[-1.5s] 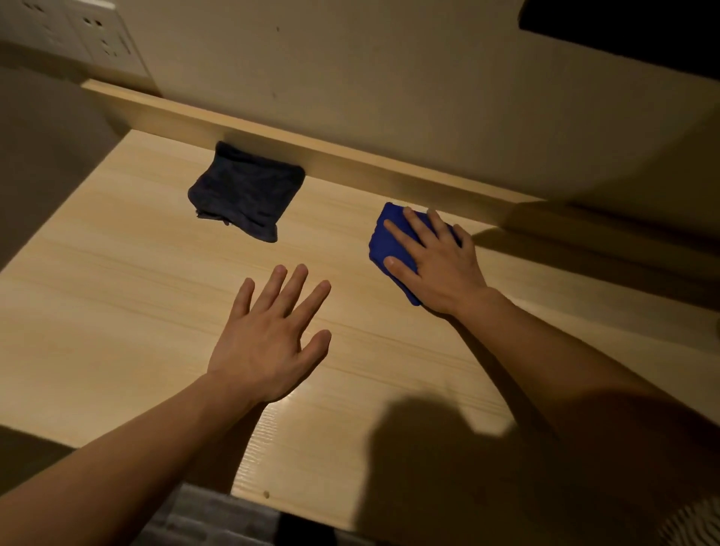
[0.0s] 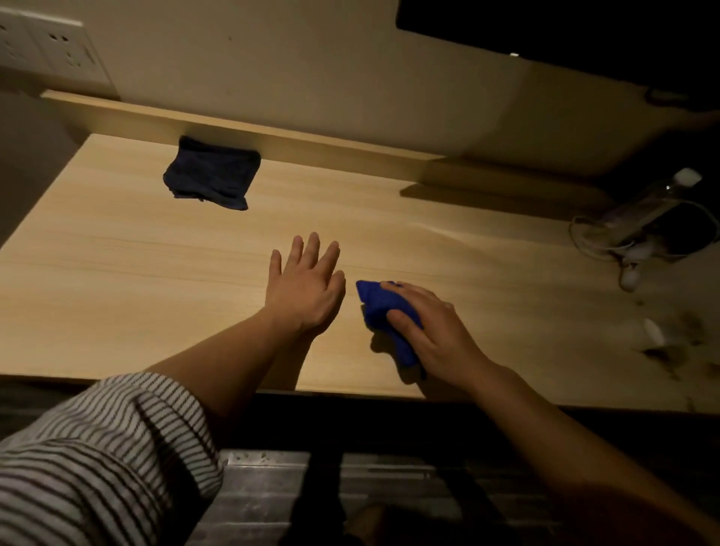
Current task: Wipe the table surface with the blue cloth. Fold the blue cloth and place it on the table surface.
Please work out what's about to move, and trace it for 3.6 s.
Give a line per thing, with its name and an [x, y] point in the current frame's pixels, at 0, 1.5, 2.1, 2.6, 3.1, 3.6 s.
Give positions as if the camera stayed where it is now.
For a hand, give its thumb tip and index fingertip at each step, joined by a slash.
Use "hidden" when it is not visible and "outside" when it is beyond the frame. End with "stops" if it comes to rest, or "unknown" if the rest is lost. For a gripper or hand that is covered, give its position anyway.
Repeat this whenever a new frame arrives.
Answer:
bright blue cloth: [388, 316] [406, 307] [276, 389] [127, 262] [83, 170] [84, 131]
left hand: [340, 268]/[334, 240] [345, 268]/[334, 237] [271, 357]/[300, 369] [67, 211]/[149, 229] [5, 125]/[72, 151] [38, 83]/[70, 105]
right hand: [391, 309]/[384, 286] [395, 323]/[383, 289] [283, 416]/[275, 368] [146, 187]/[194, 193] [105, 139]/[128, 137] [104, 106]/[127, 99]

